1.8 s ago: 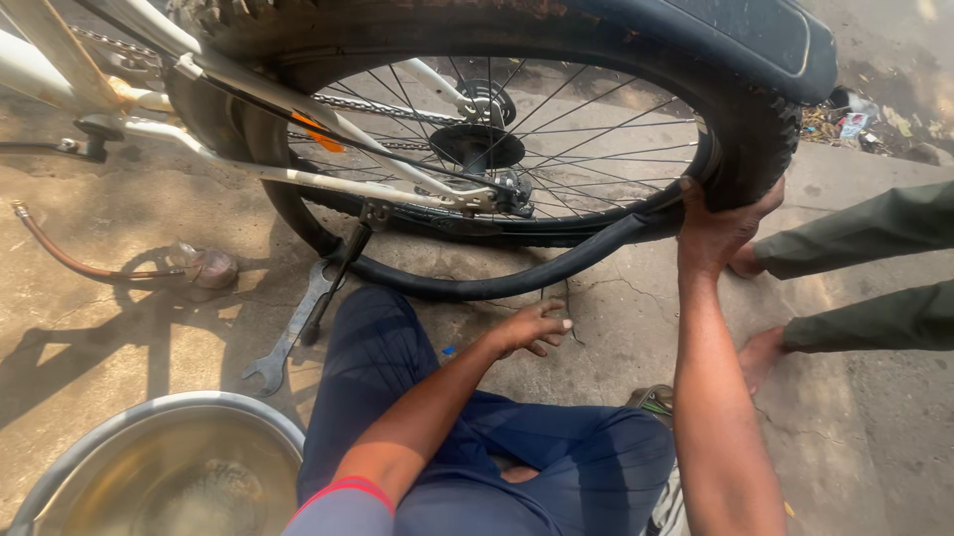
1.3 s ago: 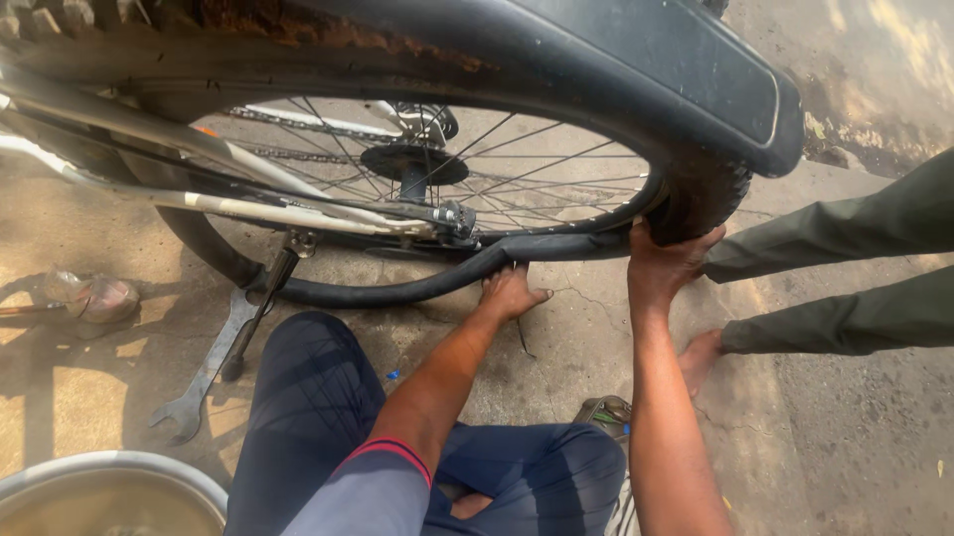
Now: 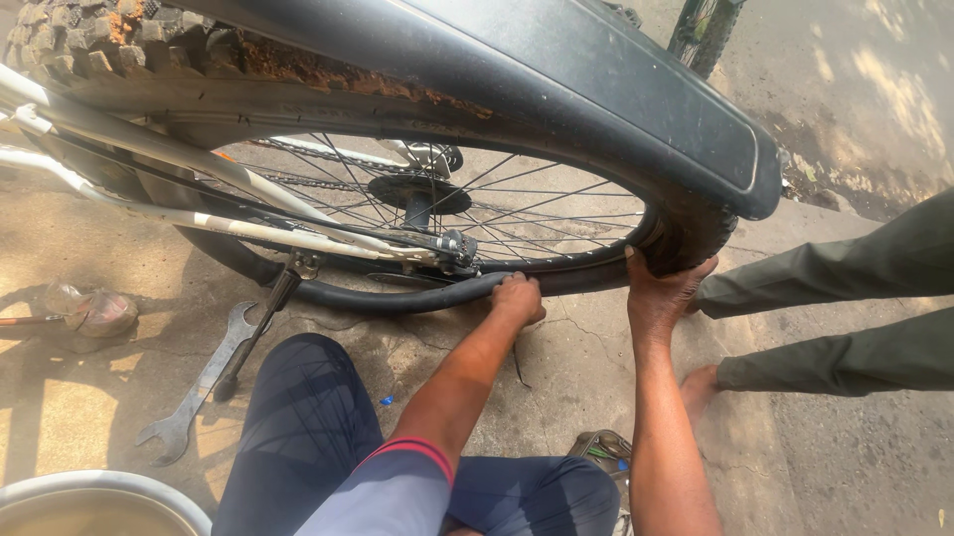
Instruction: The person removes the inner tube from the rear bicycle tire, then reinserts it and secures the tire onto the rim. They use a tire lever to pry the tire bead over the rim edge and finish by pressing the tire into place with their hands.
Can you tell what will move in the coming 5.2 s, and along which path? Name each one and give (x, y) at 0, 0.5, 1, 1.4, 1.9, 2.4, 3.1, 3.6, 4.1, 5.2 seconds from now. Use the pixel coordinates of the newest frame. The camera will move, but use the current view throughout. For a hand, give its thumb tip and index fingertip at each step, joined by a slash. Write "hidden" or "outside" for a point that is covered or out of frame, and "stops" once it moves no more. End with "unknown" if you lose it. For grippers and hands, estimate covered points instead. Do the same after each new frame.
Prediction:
bicycle rear wheel with knobby black tire: (422, 182) (427, 185) (441, 213) (442, 218) (427, 250) (456, 309) (434, 303) (436, 268) (448, 271) (438, 230)
black rubber inner tube: (395, 302) outside stops
left hand: (536, 305)/(530, 283) (604, 263)/(593, 229) (679, 206)/(671, 186) (692, 208)/(682, 193) (714, 249)/(704, 228) (356, 160)/(433, 113) (354, 158)/(434, 127) (359, 178)/(426, 152) (370, 170)/(444, 129) (419, 250)/(411, 193)
right hand: (627, 249)/(696, 239) (641, 252)/(714, 239) (709, 232)/(732, 208) (713, 226)/(735, 218) (721, 281)/(740, 258) (673, 280)/(820, 183) (804, 414)/(769, 369) (701, 299)/(644, 274) (714, 297)/(652, 292) (722, 297)/(656, 288)

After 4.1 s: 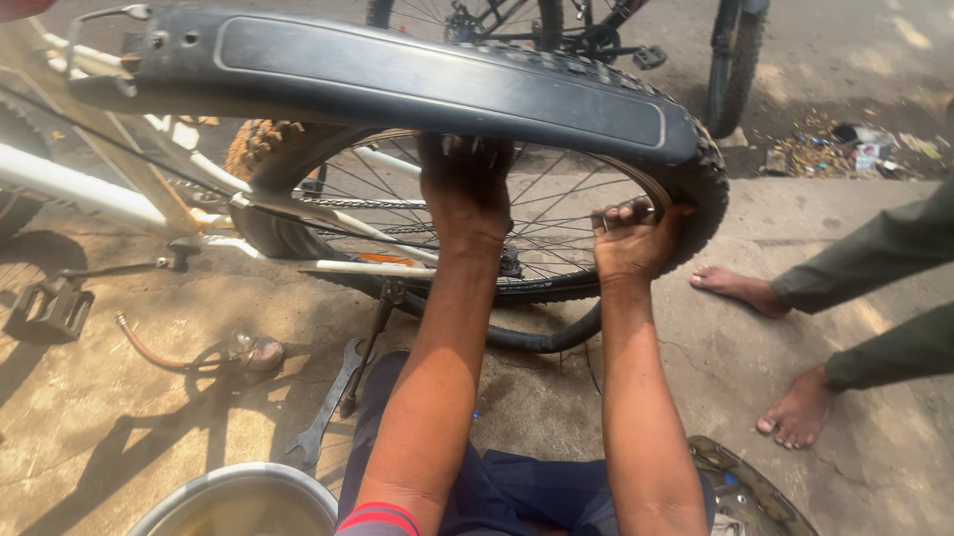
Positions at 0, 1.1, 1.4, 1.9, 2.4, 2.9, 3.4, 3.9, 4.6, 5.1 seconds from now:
bicycle rear wheel with knobby black tire: (477, 201) (479, 198) (471, 198) (470, 199) (472, 199) (474, 198) (472, 199) (468, 200) (456, 215) (451, 199)
black rubber inner tube: (537, 342) (537, 342) (508, 331) (504, 299) (505, 307) (502, 305) (506, 305) (496, 317) (467, 324) (483, 324)
left hand: (415, 123)/(451, 105) (443, 157)/(439, 139) (605, 332)/(602, 315) (624, 296)/(584, 271) (611, 309)/(590, 287) (603, 269)/(594, 284) (626, 312)/(599, 275) (631, 300)/(614, 286) (621, 298)/(600, 275) (633, 266)/(606, 248)
right hand: (693, 205)/(642, 211) (695, 201)/(643, 207) (695, 198)/(642, 206) (697, 193)/(646, 198) (698, 197)/(647, 197) (701, 195)/(647, 198) (685, 198)/(642, 205) (684, 199)/(638, 204) (651, 216)/(607, 216) (643, 207)/(601, 211)

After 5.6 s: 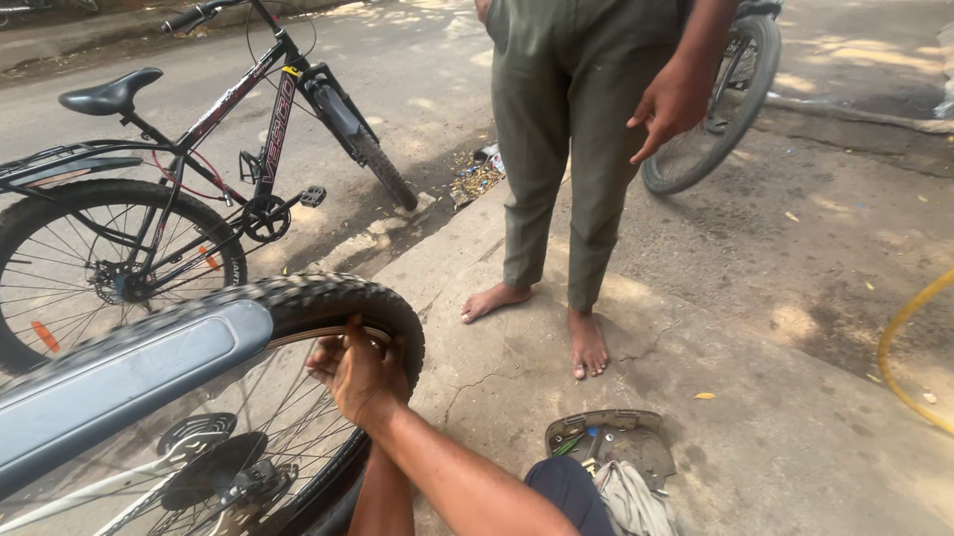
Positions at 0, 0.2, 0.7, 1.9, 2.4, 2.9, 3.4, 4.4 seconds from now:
bicycle rear wheel with knobby black tire: (206, 447) (212, 451) (199, 455) (178, 454) (174, 453) (200, 442) (224, 433) (207, 441)
black rubber inner tube: (340, 511) (345, 501) (364, 469) (288, 507) (370, 442) (370, 442) (370, 442) (337, 477)
left hand: (384, 327)/(356, 340) (335, 336)/(336, 341) (244, 355)/(260, 330) (282, 300)/(296, 301) (287, 306)/(294, 301) (247, 339)/(252, 324) (285, 369)/(254, 361) (396, 377)/(358, 366)
right hand: (353, 317)/(329, 338) (349, 339)/(309, 359) (361, 377)/(361, 373) (372, 422)/(375, 408) (407, 346)/(433, 321) (370, 345)/(394, 288) (371, 350)/(390, 298) (376, 354)/(393, 297)

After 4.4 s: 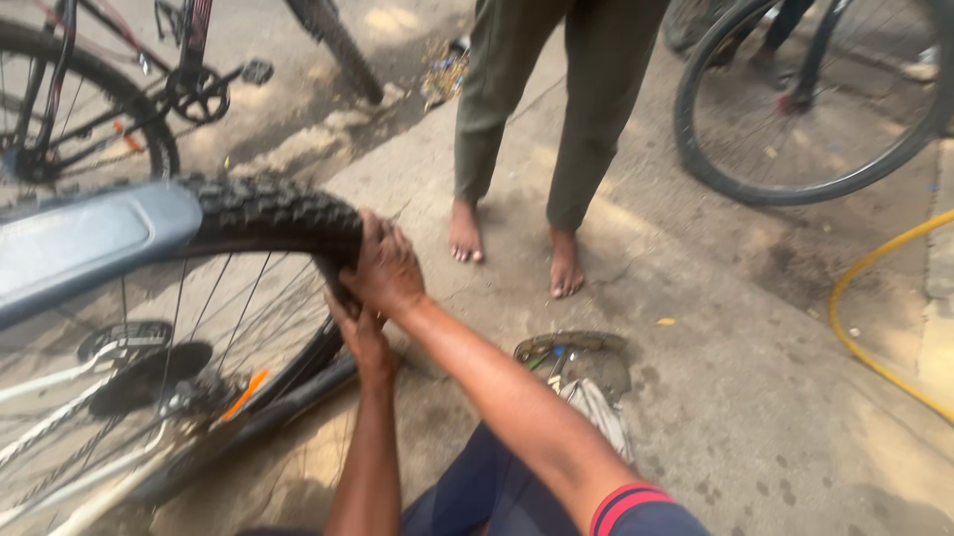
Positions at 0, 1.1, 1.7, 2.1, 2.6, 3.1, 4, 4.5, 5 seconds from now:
bicycle rear wheel with knobby black tire: (149, 357) (135, 359) (161, 345) (128, 357) (115, 362) (118, 377) (138, 360) (167, 331) (138, 353)
black rubber inner tube: (306, 396) (280, 409) (249, 434) (249, 434) (249, 434) (249, 434) (329, 357) (306, 372) (280, 397)
left hand: (370, 295)/(325, 279) (384, 274)/(366, 247) (303, 267)/(286, 244) (246, 197)/(238, 177) (226, 185)/(225, 176) (242, 205)/(252, 187) (389, 250)/(329, 251) (373, 234)/(316, 233) (391, 221)/(377, 208)
right hand: (347, 269)/(368, 205) (340, 239)/(376, 194) (345, 235)/(379, 183) (300, 214)/(337, 145) (315, 207)/(278, 154) (310, 226)/(292, 188) (223, 213)/(218, 181) (252, 189)/(251, 185) (188, 238)/(143, 181)

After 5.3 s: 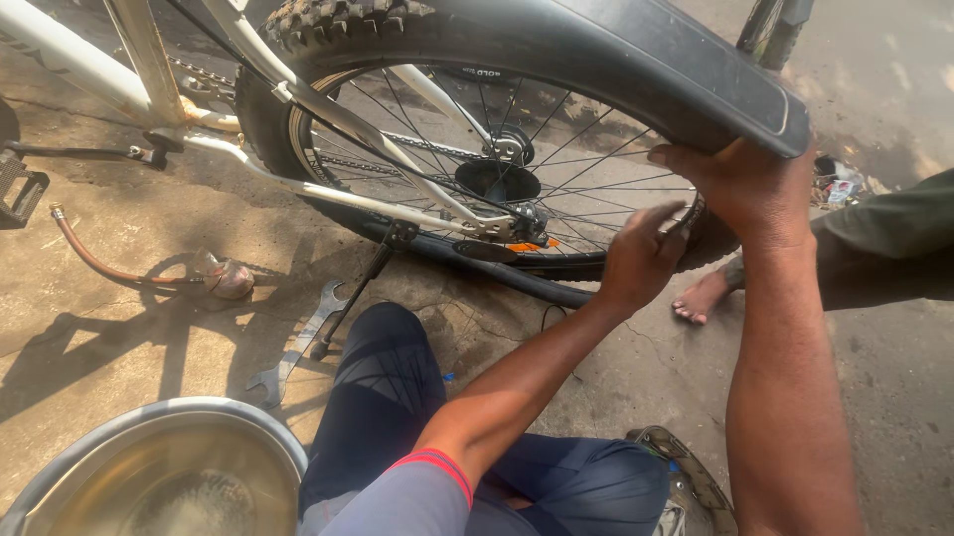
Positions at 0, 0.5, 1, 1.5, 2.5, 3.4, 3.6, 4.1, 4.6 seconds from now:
black rubber inner tube: (537, 286) (537, 286) (537, 286) (537, 286) (537, 286) (537, 286) (537, 286) (537, 286) (554, 274)
left hand: (678, 234)/(678, 204) (540, 120)/(509, 69) (418, 41)/(400, 19) outside (439, 56)/(414, 13) (468, 69)/(439, 5) (470, 60)/(451, 32) (667, 341)/(647, 299) (673, 309)/(648, 268)
right hand: (658, 155)/(708, 92) (662, 142)/(708, 86) (660, 147)/(708, 80) (674, 129)/(700, 76) (694, 102)/(694, 59) (661, 141)/(723, 70) (661, 146)/(713, 90) (693, 136)/(703, 121) (705, 137)/(713, 117)

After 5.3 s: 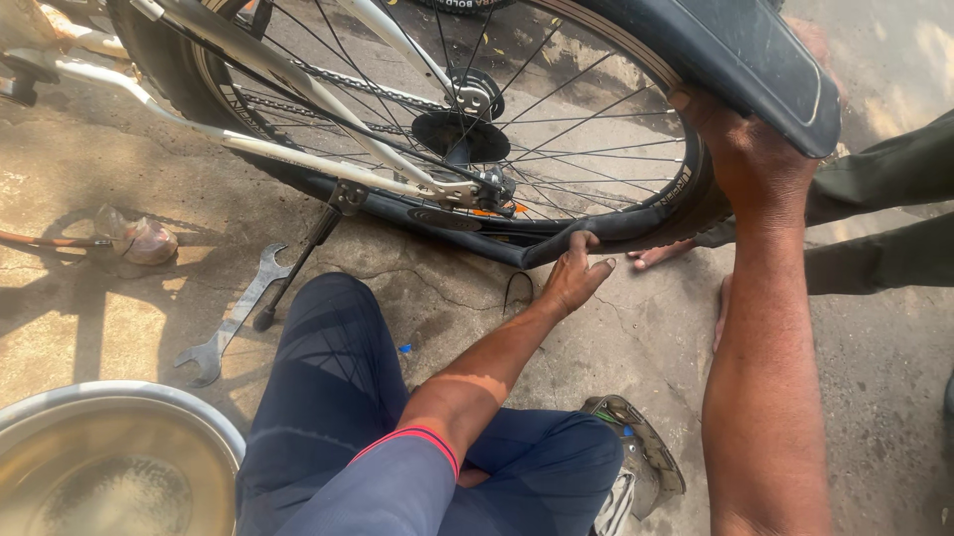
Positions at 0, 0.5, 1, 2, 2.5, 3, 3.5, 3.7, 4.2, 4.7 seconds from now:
bicycle rear wheel with knobby black tire: (459, 119) (460, 121) (460, 119) (441, 121) (460, 138) (474, 145) (471, 147) (453, 142) (433, 125) (433, 125)
left hand: (613, 263)/(593, 239) (622, 262)/(594, 213) (635, 264)/(625, 239) (690, 194)/(675, 188) (691, 177)/(665, 182) (694, 194)/(691, 199) (453, 62)/(508, 28) (509, 66)/(479, 5) (594, 338)/(593, 309) (638, 287)/(625, 235)
right hand: (684, 98)/(719, 50) (678, 94)/(716, 47) (669, 91)/(711, 45) (558, 447)/(574, 433) (549, 442)/(556, 439) (535, 432)/(545, 431) (538, 439)/(550, 439) stops

